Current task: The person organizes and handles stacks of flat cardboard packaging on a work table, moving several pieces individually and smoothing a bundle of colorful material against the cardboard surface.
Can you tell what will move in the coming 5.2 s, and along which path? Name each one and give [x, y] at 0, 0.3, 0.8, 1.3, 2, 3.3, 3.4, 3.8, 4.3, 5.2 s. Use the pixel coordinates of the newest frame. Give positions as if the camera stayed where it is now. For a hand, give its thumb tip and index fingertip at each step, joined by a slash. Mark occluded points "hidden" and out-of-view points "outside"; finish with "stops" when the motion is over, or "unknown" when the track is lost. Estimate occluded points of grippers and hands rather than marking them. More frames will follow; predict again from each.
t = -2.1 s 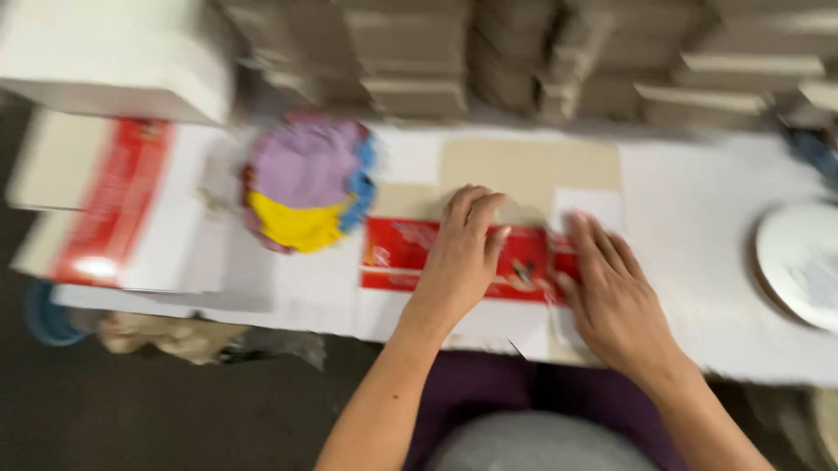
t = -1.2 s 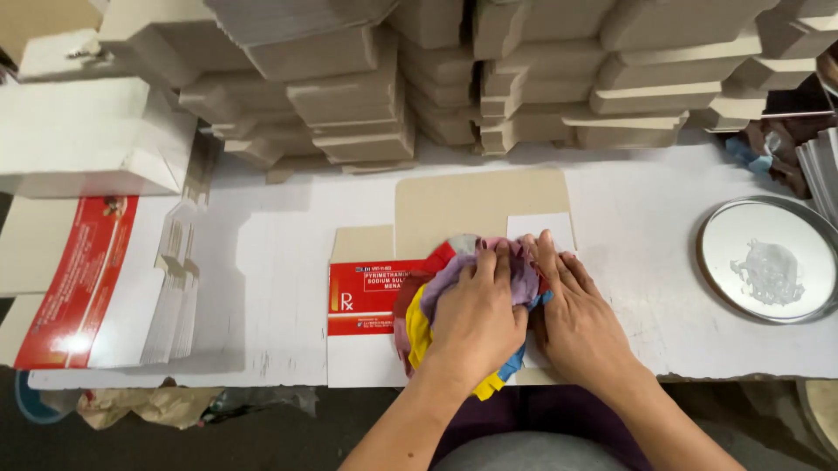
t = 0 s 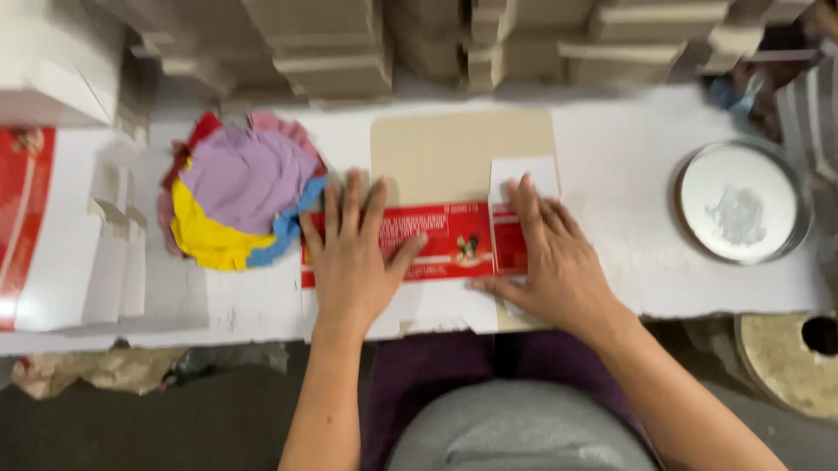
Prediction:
red and white flat carton: hidden hidden [445, 159] [435, 223] [437, 220] [430, 216] [428, 217] [423, 216] [424, 217] [431, 220]
left hand: [421, 236]/[383, 182] [422, 239]/[377, 181] [183, 222]/[180, 180] [372, 221]/[358, 207] [403, 223]/[389, 186] [462, 200]/[448, 186] [463, 200]/[450, 187] [461, 200]/[448, 188] [463, 200]/[448, 187] [460, 204]/[453, 193]
right hand: [476, 285]/[533, 171] [561, 35]/outside [519, 280]/[480, 265] [480, 284]/[506, 188] [473, 299]/[506, 185] [517, 238]/[498, 204] [510, 228]/[486, 199] [508, 225]/[480, 195] [524, 282]/[490, 254] [597, 279]/[655, 222]

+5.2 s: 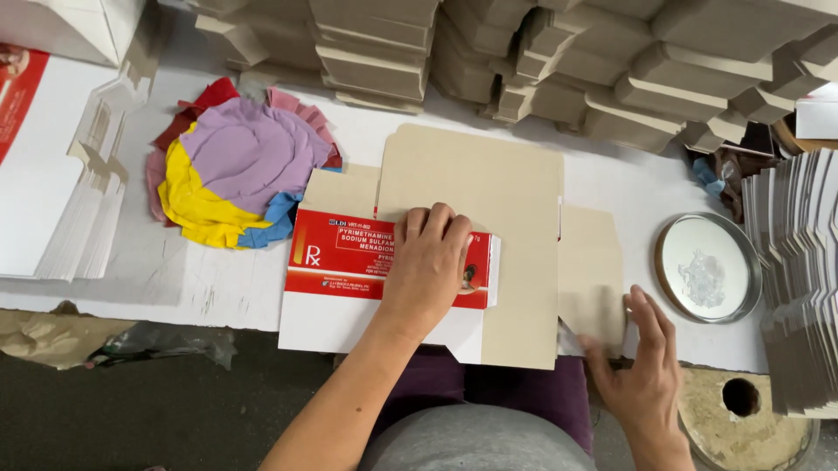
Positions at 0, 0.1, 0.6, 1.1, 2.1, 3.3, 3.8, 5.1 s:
left hand: [469, 241]/[464, 229] [468, 241]/[464, 231] [470, 242]/[462, 229] [473, 243]/[461, 230] [502, 331]/[490, 239] [385, 227]/[376, 208] [403, 247]/[383, 215] [491, 232]/[478, 216]
right hand: [582, 337]/[647, 295] [599, 330]/[661, 296] [536, 281]/[599, 219] [469, 302]/[523, 220] unknown

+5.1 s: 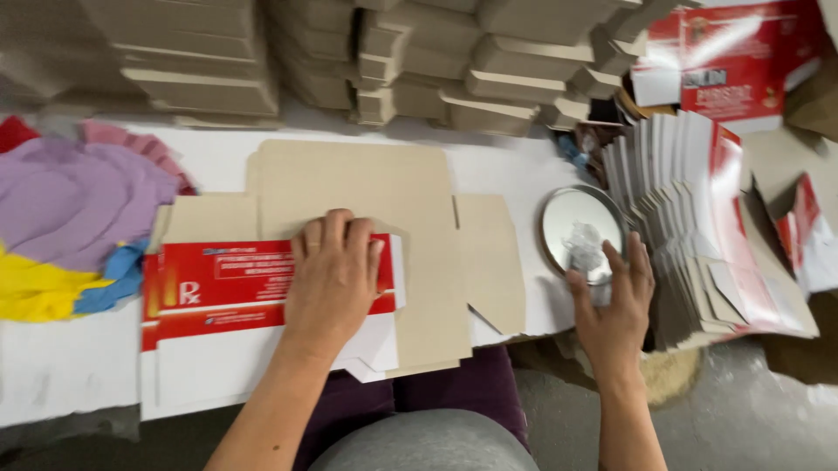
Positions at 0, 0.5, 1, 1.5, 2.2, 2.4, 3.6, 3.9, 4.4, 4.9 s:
multicolored cloth bundle: [79, 216] [79, 216] [79, 216] [79, 216] [79, 216] [79, 216] [79, 216] [85, 212] [322, 300] [327, 338]
left hand: [380, 244]/[366, 229] [375, 246]/[365, 231] [372, 245]/[363, 229] [374, 244]/[362, 230] [384, 274]/[369, 231] [375, 272]/[370, 232] [371, 245]/[363, 228] [168, 204]/[134, 165] [395, 298]/[392, 240] [396, 330]/[394, 294]
right hand: [566, 276]/[597, 248] [402, 279]/[394, 243] [398, 288]/[389, 253] [402, 343]/[394, 302] [488, 335]/[541, 270] [472, 327]/[545, 265] [374, 335]/[411, 231] [415, 287]/[424, 229] [418, 293]/[425, 233] [425, 298]/[427, 234]

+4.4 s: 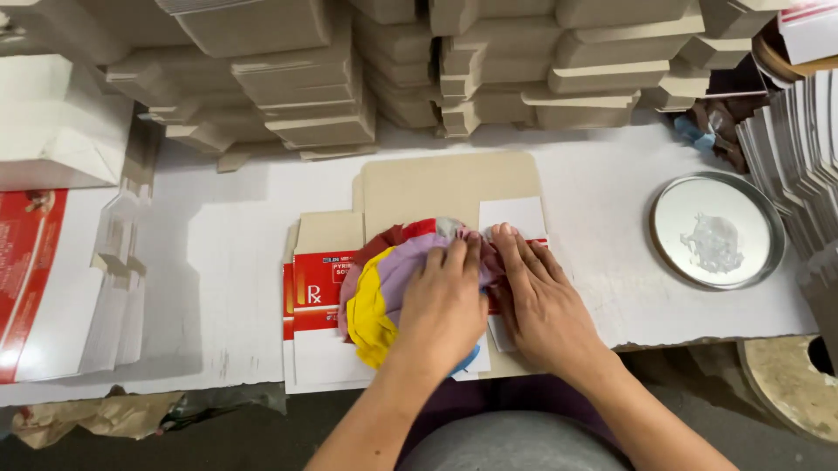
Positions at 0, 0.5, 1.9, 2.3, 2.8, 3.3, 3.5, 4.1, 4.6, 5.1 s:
multicolored cloth bundle: [412, 294] [418, 329] [207, 235] stops
red and white flat carton: hidden hidden hidden hidden hidden hidden [416, 103] [413, 254] [425, 255] [429, 257]
left hand: [479, 291]/[472, 235] [482, 322]/[478, 287] [435, 279]/[399, 225] [407, 269]/[351, 221] [491, 310]/[475, 245] [492, 315]/[468, 242] [482, 299]/[460, 235] [306, 234]/[293, 198] [365, 253]/[351, 240] [375, 263]/[354, 238]
right hand: [501, 286]/[504, 226] [509, 290]/[505, 227] [459, 329]/[498, 225] [457, 328]/[500, 223] [467, 324]/[496, 202] unknown

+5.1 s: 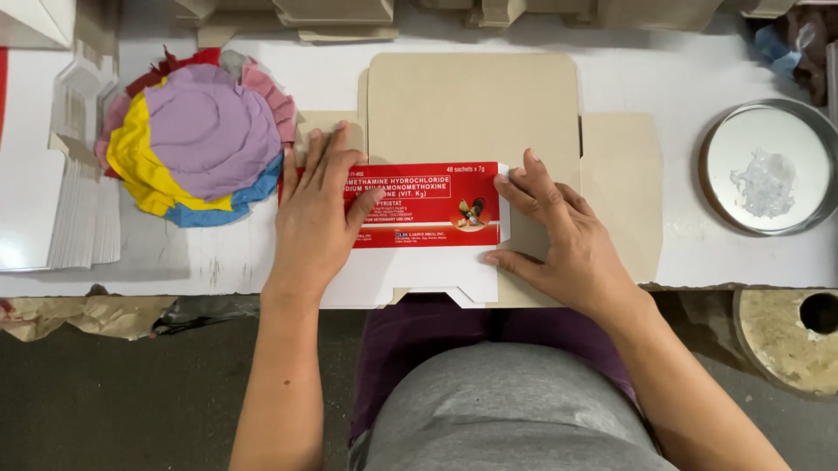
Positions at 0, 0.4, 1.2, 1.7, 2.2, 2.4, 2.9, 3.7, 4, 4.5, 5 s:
red and white flat carton: [443, 187] [410, 203] [418, 193] [425, 191] [422, 189] [419, 191] [421, 187] [424, 190] [417, 192] [415, 187] [417, 182]
left hand: [379, 190]/[356, 159] [460, 184]/[448, 151] [471, 178]/[456, 153] [468, 178]/[456, 151] [462, 178]/[453, 148] [462, 178]/[452, 148] [463, 175]/[455, 151] [460, 179]/[459, 155] [456, 183]/[462, 155] [463, 178]/[460, 154] [469, 180]/[461, 153]
right hand: [486, 263]/[530, 153] [494, 261]/[556, 162] [693, 214]/[761, 163] [514, 205]/[492, 172] [513, 229]/[486, 195] [522, 268]/[484, 235] [528, 268]/[490, 238] [604, 266]/[685, 203] [569, 258]/[681, 164] [483, 222]/[509, 139] [460, 271]/[512, 138]

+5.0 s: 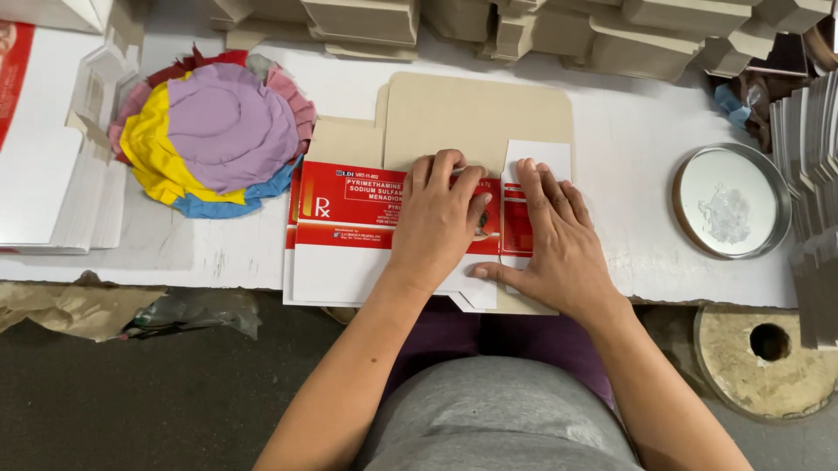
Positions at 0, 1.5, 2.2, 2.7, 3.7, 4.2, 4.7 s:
multicolored cloth bundle: [213, 135] [440, 227] [432, 310] [215, 153] [228, 162] stops
left hand: [487, 200]/[481, 176] [506, 246]/[496, 190] [495, 325]/[492, 264] [378, 218]/[400, 161] [498, 256]/[497, 199] [510, 274]/[493, 197] [503, 273]/[492, 196]
right hand: [473, 284]/[529, 165] [517, 245]/[538, 175] [515, 233]/[537, 170] [515, 234]/[540, 169] [474, 284]/[534, 163] outside outside

